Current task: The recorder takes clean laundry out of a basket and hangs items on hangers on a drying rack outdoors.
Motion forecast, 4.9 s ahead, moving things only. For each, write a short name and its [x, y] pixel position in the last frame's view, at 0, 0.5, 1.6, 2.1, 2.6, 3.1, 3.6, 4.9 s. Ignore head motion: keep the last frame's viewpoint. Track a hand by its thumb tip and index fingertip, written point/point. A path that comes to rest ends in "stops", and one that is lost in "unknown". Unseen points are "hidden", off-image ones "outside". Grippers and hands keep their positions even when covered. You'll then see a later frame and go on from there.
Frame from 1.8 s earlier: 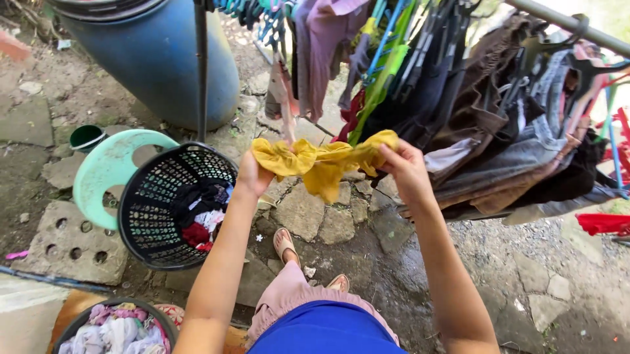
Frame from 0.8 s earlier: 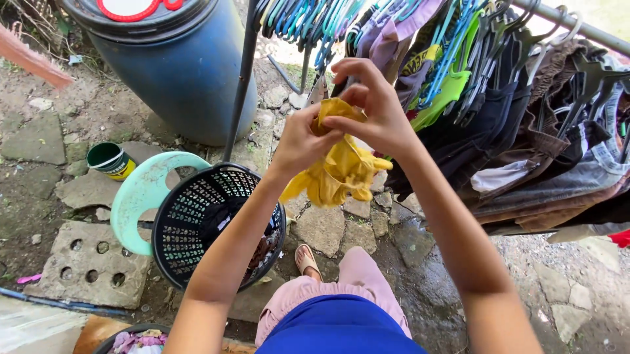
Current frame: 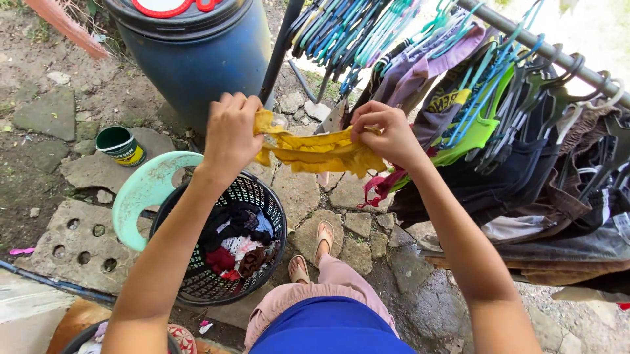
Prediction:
yellow ruffled garment: [315, 150] [291, 154] [271, 155] [282, 125] [302, 137] [301, 139] [296, 142] [298, 163]
pink hanger with bow: hidden hidden [384, 33] [370, 142] [389, 101] [371, 105] [355, 107] [301, 99]
left hand: [262, 134]/[257, 110] [248, 116]/[252, 102] [246, 120]/[254, 116] [268, 105]/[291, 90] [284, 99]/[305, 81] [296, 93]/[300, 85] [300, 88]/[301, 85] [246, 97]/[247, 101]
right hand: [365, 134]/[360, 134] [346, 136]/[342, 126] [366, 50]/[374, 62] [418, 152]/[416, 148] [432, 128]/[429, 130] [407, 130]/[403, 135] [390, 131]/[385, 136] [357, 129]/[359, 125]

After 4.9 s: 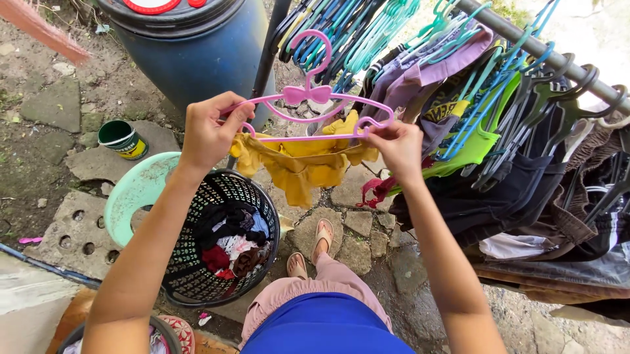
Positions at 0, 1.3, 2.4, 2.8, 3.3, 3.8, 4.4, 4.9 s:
yellow ruffled garment: [305, 165] [372, 187] [380, 169] [402, 143] [392, 139] stops
pink hanger with bow: [308, 100] [371, 166] [406, 122] [439, 83] [437, 75] [437, 75] hidden hidden
pink and red cartoon-print cloth: [234, 246] [234, 246] [234, 246] [234, 246] [234, 246] [234, 246] [234, 246] [230, 268]
left hand: [251, 103]/[252, 108] [376, 175]/[376, 179] [435, 118]/[429, 124] [472, 70]/[464, 75] [354, 92]/[359, 80] [190, 219]/[194, 216] [225, 276]/[227, 276] [249, 271]/[231, 274]
right hand: [366, 133]/[368, 129] [384, 223]/[377, 215] [479, 54]/[466, 52] [545, 117]/[531, 99] [445, 152]/[436, 142] [299, 173]/[294, 168] [216, 236]/[216, 234] [219, 244]/[218, 242]

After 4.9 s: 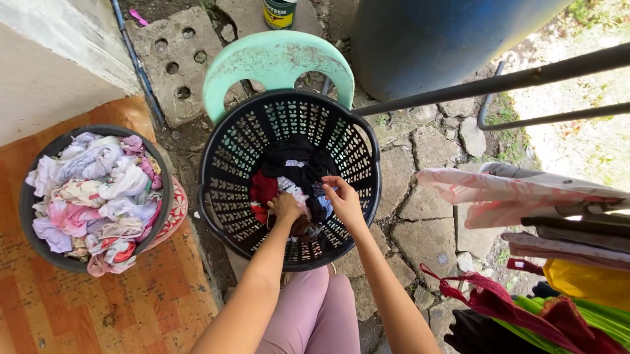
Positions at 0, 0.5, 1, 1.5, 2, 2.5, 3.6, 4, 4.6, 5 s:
pink and red cartoon-print cloth: [291, 191] [293, 189] [347, 204] [528, 293] outside outside outside outside [475, 332] outside
left hand: [303, 208]/[284, 194] [287, 188]/[284, 174] [339, 182]/[339, 187] [498, 335]/[529, 303] outside outside outside outside outside [507, 298]/[490, 296]
right hand: [324, 185]/[322, 180] [322, 192]/[325, 177] [401, 193]/[356, 173] [592, 305]/[551, 276] outside outside outside outside outside/[507, 350] outside

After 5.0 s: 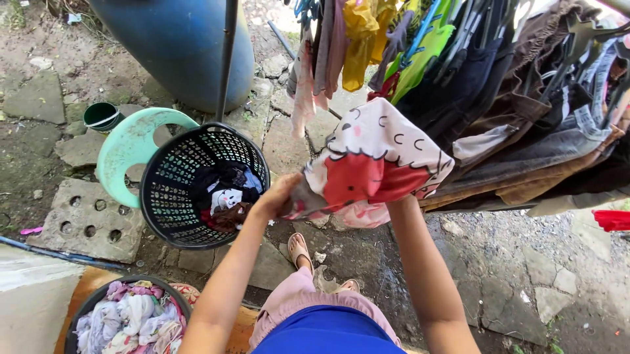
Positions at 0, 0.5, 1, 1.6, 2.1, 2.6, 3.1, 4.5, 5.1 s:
pink and red cartoon-print cloth: [369, 167] [327, 150] [330, 139] [330, 132] [315, 88] [324, 89] [318, 94] [332, 43] [302, 71]
bunch of mint-green hangers: [323, 6] [323, 6] [323, 6] [323, 6] [323, 6] [323, 6] [323, 6] [323, 6] outside
bunch of purple, green and dark clothes on hangers: [408, 59] [408, 59] [408, 59] [408, 59] [408, 59] [408, 59] [408, 59] [444, 49] [447, 1]
left hand: [293, 169]/[306, 177] [263, 96]/[279, 102] [368, 141]/[380, 117] [272, 83]/[273, 77] [253, 28]/[263, 16] [243, 17]/[242, 9] [268, 41]/[265, 45] outside [317, 44]/outside
right hand: [356, 188]/[347, 176] [378, 205]/[373, 208] [363, 156]/[361, 149] [410, 111]/[409, 112] [383, 117]/[383, 106] [404, 90]/[408, 73] [377, 75]/[379, 67] [449, 31]/[450, 11] outside

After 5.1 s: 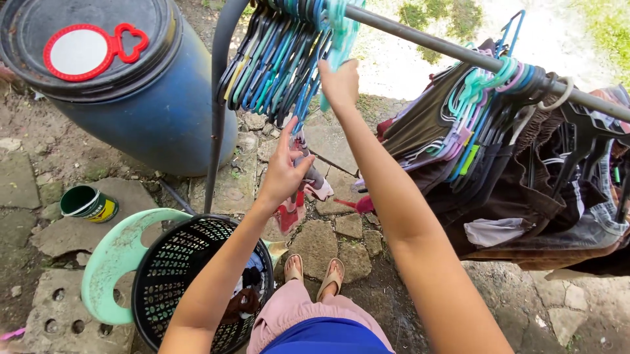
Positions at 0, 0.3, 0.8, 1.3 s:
pink and red cartoon-print cloth: [300, 187] [288, 205] [316, 174] [311, 164]
bunch of mint-green hangers: [340, 44] [410, 78] [448, 112] [448, 112]
left hand: [312, 159]/[292, 116] [300, 164]/[295, 131] [328, 154]/[346, 139] [231, 135]/[236, 122]
right hand: [322, 63]/[346, 64] [396, 93]/[425, 74] [353, 171]/[358, 139] [376, 157]/[386, 140]

